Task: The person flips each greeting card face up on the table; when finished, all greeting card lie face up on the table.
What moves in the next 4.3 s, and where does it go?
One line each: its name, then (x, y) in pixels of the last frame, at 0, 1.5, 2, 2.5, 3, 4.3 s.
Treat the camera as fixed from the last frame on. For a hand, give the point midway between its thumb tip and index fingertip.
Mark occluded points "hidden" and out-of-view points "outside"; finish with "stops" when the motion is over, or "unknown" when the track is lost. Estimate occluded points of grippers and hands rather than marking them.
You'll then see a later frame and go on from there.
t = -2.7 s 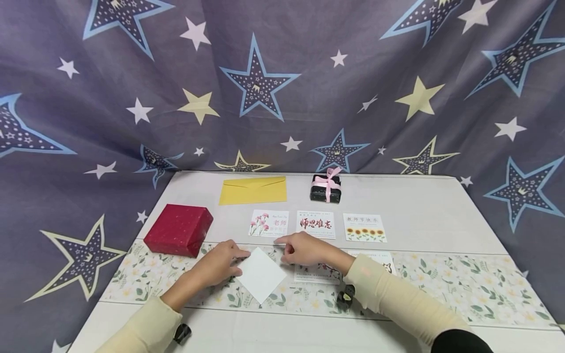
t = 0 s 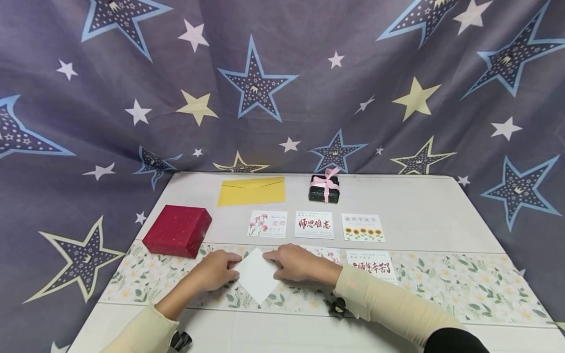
white greeting card with red calligraphy: (258, 275) (258, 275) (258, 275) (258, 274) (259, 257) (266, 262)
left hand: (235, 266) (230, 267) (230, 270) (232, 267) (231, 253) (248, 252)
right hand: (263, 265) (266, 268) (265, 269) (265, 265) (271, 253) (274, 265)

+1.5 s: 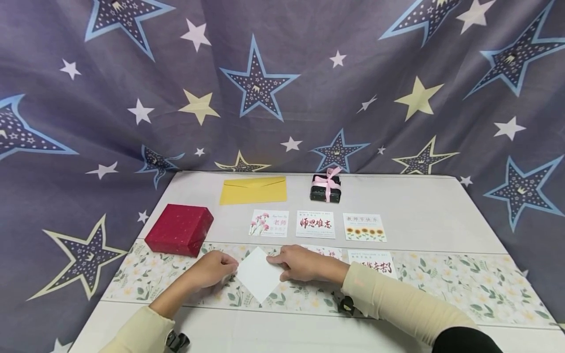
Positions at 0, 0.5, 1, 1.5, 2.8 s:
white greeting card with red calligraphy: (260, 275) (259, 275) (259, 273) (261, 256) (267, 261)
left hand: (232, 266) (231, 269) (233, 266) (232, 252) (249, 251)
right hand: (267, 268) (267, 268) (266, 265) (272, 252) (275, 265)

